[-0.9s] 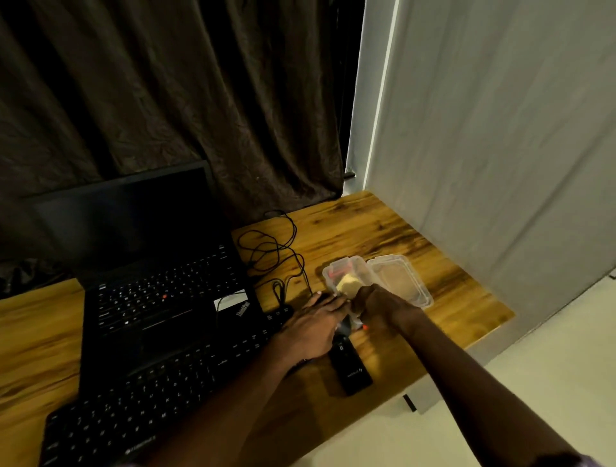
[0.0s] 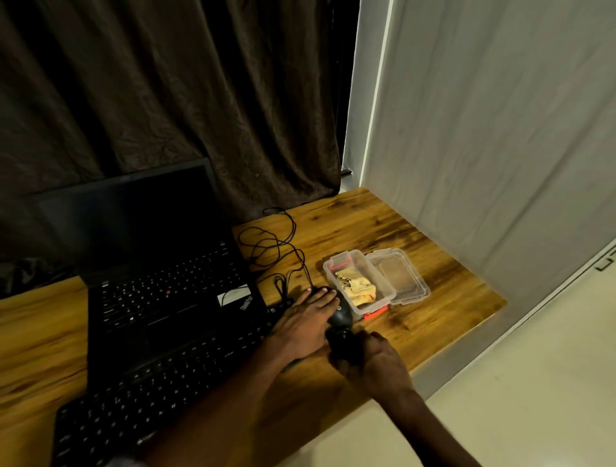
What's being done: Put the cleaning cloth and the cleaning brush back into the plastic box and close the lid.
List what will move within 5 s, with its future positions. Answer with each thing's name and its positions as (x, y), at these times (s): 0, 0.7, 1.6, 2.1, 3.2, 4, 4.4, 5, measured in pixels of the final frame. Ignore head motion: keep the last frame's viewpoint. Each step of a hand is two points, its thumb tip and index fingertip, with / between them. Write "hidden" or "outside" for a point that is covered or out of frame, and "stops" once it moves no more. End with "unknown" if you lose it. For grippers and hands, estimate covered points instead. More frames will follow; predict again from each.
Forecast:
black cleaning brush: (345, 347) (353, 281) (357, 290) stops
clear plastic lid: (399, 275) (399, 275) (395, 270) (359, 255) (359, 279) stops
left hand: (327, 316)/(340, 287) (342, 316)/(346, 274) (338, 305)/(348, 276) (330, 281)/(338, 268) (360, 288)/(341, 257) (359, 292)/(351, 243) (350, 262)/(345, 250) (351, 265)/(331, 254)
right hand: (333, 363)/(349, 343) (348, 288)/(358, 272) (396, 287)/(428, 279) (371, 269)/(371, 261) (379, 290)/(368, 293) (390, 287)/(387, 282) (388, 283)/(386, 299) (390, 293)/(384, 281)

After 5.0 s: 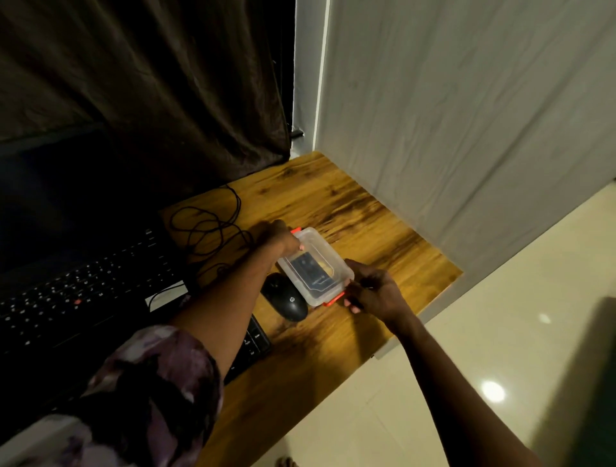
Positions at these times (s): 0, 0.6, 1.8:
right hand: (347, 280)/(340, 266) (345, 293)/(354, 267) (346, 292)/(347, 262)

